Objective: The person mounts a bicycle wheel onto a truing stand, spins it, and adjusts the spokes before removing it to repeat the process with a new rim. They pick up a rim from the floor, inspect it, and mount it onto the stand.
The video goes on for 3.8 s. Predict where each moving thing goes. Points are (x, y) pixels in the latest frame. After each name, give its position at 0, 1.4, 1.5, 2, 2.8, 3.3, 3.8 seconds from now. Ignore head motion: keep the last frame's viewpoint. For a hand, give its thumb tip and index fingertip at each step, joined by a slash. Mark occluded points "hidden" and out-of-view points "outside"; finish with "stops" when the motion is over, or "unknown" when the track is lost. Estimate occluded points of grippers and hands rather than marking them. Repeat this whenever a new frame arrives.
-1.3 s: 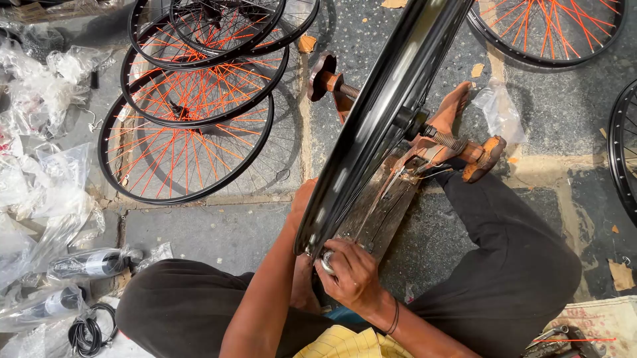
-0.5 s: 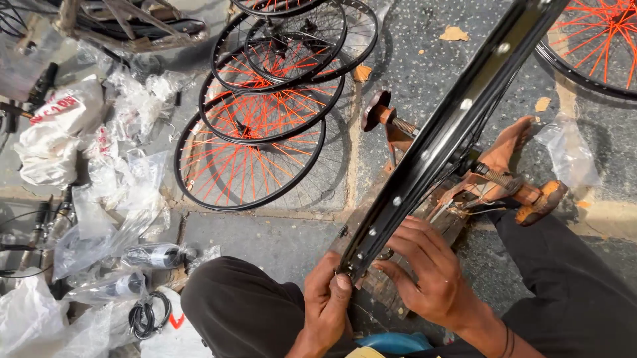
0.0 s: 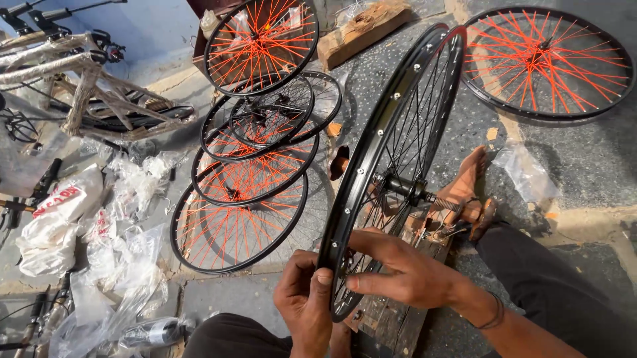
small round metal spoke wrench: hidden (357, 228) (350, 227) (356, 222) (365, 213) (355, 222) (345, 231)
left hand: (327, 268)/(328, 267) (321, 236)/(319, 229) (321, 235)/(322, 232) (326, 239)/(328, 241) (326, 233)/(319, 240) (326, 236)/(331, 226) (322, 234)/(324, 225)
right hand: (350, 280)/(336, 254) (355, 247)/(358, 221) (356, 254)/(353, 213) (333, 267)/(327, 247) (358, 234)/(371, 208) (344, 235)/(345, 218) (349, 243)/(351, 214)

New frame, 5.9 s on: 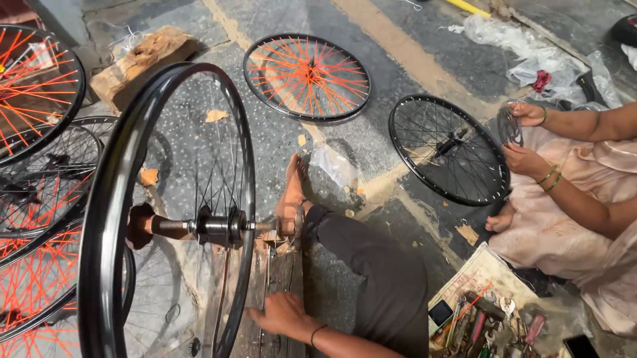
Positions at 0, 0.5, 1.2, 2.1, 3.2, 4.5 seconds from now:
black bicycle wheel with black spokes: hidden hidden (225, 207) (217, 218) (192, 240) (158, 256)
right hand: (250, 308)/(282, 318) (246, 294)/(271, 306) (260, 289)/(284, 301) (258, 293)/(283, 303) outside/(137, 341) (178, 352)/(130, 341)

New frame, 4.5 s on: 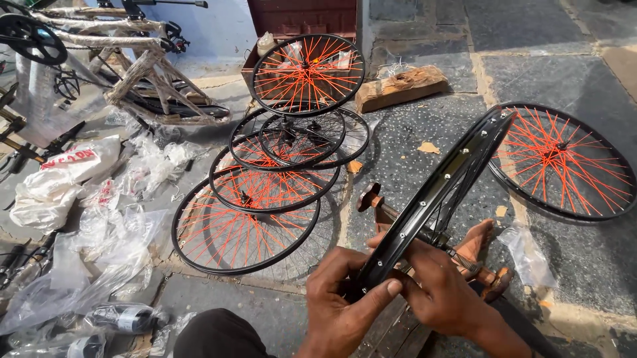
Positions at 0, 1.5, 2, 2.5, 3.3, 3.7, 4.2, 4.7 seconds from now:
black bicycle wheel with black spokes: (433, 207) (432, 232) (433, 231) (434, 229) (437, 231) (435, 230) (438, 223) (455, 231)
left hand: (397, 287)/(382, 258) (348, 345)/(347, 336) (366, 347)/(359, 342) (363, 344)/(357, 331) (358, 342)/(347, 341) (333, 322)/(335, 315) (372, 321)/(360, 290) (399, 308)/(383, 272)
right hand: (391, 275)/(378, 244) (396, 308)/(420, 333) (396, 308)/(419, 333) (396, 308)/(418, 331) (396, 309)/(416, 332) (397, 319)/(416, 336) (380, 305)/(386, 281) (381, 300)/(402, 281)

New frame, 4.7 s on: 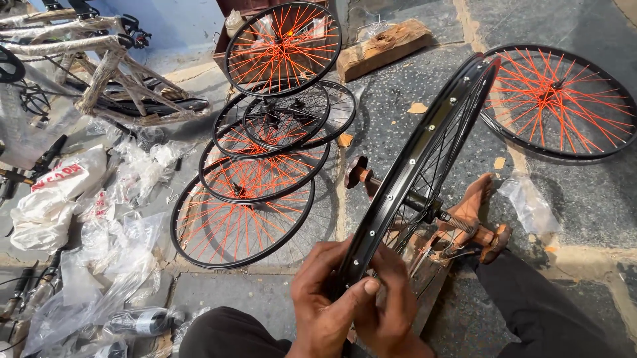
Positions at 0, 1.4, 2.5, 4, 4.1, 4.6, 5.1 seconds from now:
black bicycle wheel with black spokes: (416, 191) (405, 192) (407, 191) (406, 197) (398, 199) (398, 198) (412, 191)
small round metal spoke wrench: hidden hidden (403, 327) (339, 341) (337, 346) (332, 342) (361, 310)
left hand: (369, 279)/(351, 245) (369, 262)/(352, 232) (349, 267)/(351, 264) (356, 266)/(346, 269) (356, 264)/(346, 268) (353, 266)/(349, 266) (350, 268)/(345, 265)
right hand: (349, 274)/(368, 252) (355, 261)/(371, 240) (411, 333)/(402, 332) (331, 331)/(340, 331) (319, 335)/(333, 342) (320, 333)/(337, 341) (352, 324)/(358, 320)

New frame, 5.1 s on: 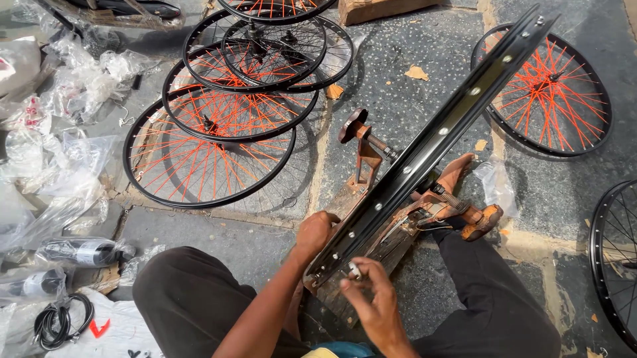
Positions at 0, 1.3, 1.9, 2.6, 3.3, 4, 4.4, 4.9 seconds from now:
black bicycle wheel with black spokes: (423, 161) (449, 156) (468, 150) (457, 149) (456, 155) (449, 164) (449, 157) (454, 163)
small round metal spoke wrench: (354, 271) (389, 215) (410, 198) (405, 198) (398, 198) (398, 213) (418, 206) (438, 198)
left hand: (342, 226)/(336, 222) (364, 215)/(369, 212) (375, 203)/(373, 203) (382, 203)/(377, 199) (387, 191)/(382, 179) (364, 210)/(363, 202) (367, 202)/(366, 203) (370, 209)/(371, 181)
right hand: (344, 282)/(349, 279) (391, 222)/(393, 192) (404, 204)/(412, 185) (391, 224)/(373, 191) (394, 197)/(399, 181) (394, 234)/(398, 200) (395, 206)/(411, 196) (427, 214)/(426, 212)

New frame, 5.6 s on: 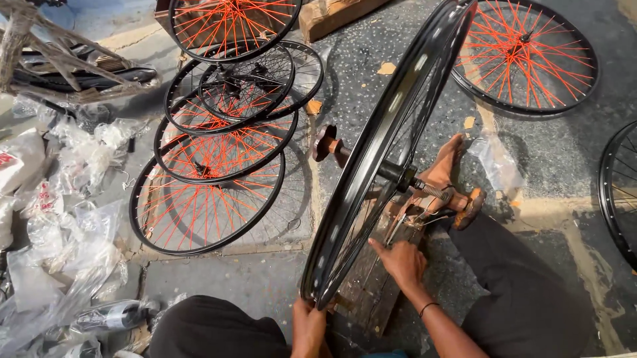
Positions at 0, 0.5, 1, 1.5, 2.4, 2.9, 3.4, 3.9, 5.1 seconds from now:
small round metal spoke wrench: hidden hidden hidden hidden (391, 250) (349, 253) hidden hidden (376, 244)
left hand: (326, 293)/(329, 295) (338, 290)/(328, 282) (335, 290)/(326, 282) (327, 270)/(293, 239) (320, 301)/(311, 287) (317, 267)/(315, 254) (319, 241)/(320, 236) (312, 236)/(316, 225) (338, 299)/(331, 295)
right hand: (370, 243)/(396, 265) (370, 243)/(395, 262) (370, 243)/(394, 263) (371, 244)/(395, 263) (382, 261)/(391, 255) (341, 277)/(328, 250) (344, 256)/(328, 232) (338, 243)/(352, 223) (376, 252)/(376, 243)

